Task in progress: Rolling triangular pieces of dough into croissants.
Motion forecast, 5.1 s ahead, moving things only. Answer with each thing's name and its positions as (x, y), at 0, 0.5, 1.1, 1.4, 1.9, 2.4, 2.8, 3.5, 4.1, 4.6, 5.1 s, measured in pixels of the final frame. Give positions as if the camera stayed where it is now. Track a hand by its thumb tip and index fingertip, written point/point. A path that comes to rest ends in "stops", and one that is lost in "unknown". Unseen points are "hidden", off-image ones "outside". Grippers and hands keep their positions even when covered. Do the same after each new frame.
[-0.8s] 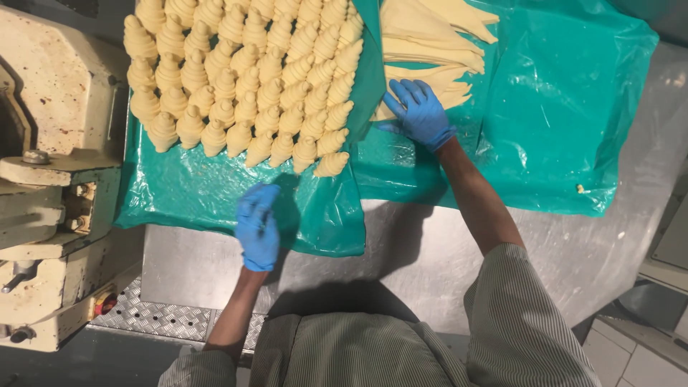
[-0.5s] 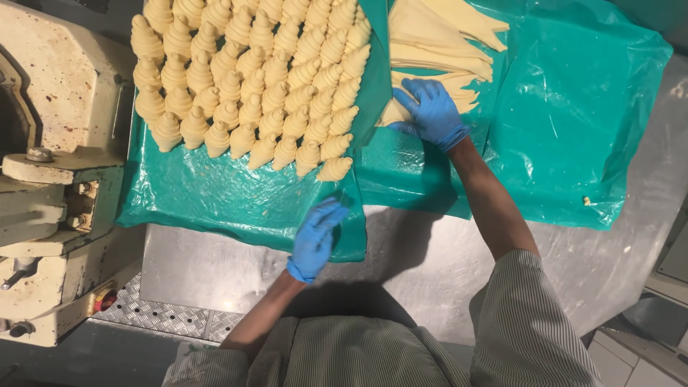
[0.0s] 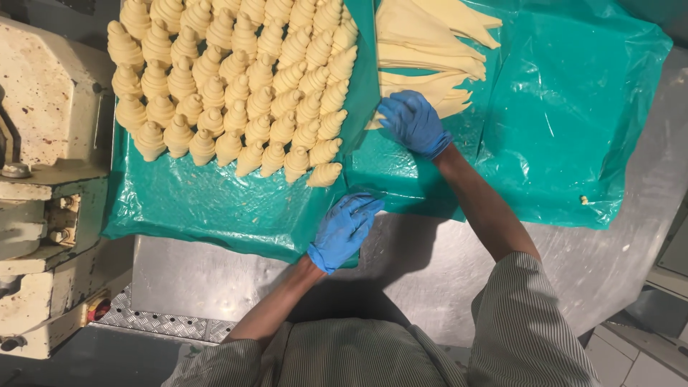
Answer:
flat dough triangle: (419, 101) (491, 61) (451, 287) (445, 307) (422, 318) (422, 316) (427, 309) (437, 280) (433, 281) (422, 296) (423, 297)
left hand: (371, 220)/(381, 201) (385, 235)/(394, 221) (425, 284)/(434, 278) (422, 317)/(434, 305) (393, 340)/(399, 326) (416, 355)/(419, 328) (414, 352)/(419, 327) (417, 350)/(422, 328) (421, 359)/(425, 332) (392, 360)/(400, 337) (394, 355)/(409, 329)
right hand: (382, 121)/(379, 104) (530, 48)/(522, 53) (462, 339)/(463, 331) (466, 296)/(440, 295) (439, 293)/(425, 284) (432, 301)/(423, 292) (444, 281)/(433, 276) (476, 188)/(463, 187) (488, 164)/(475, 164) (401, 365)/(412, 341) (399, 350)/(417, 329)

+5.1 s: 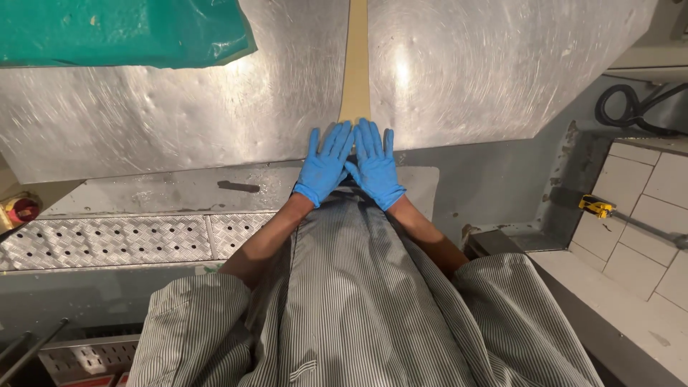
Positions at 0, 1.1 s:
flat dough triangle: (356, 86) (336, 54)
left hand: (345, 174)/(350, 133) (338, 153)/(340, 138)
right hand: (347, 163)/(359, 128) (348, 139)/(344, 127)

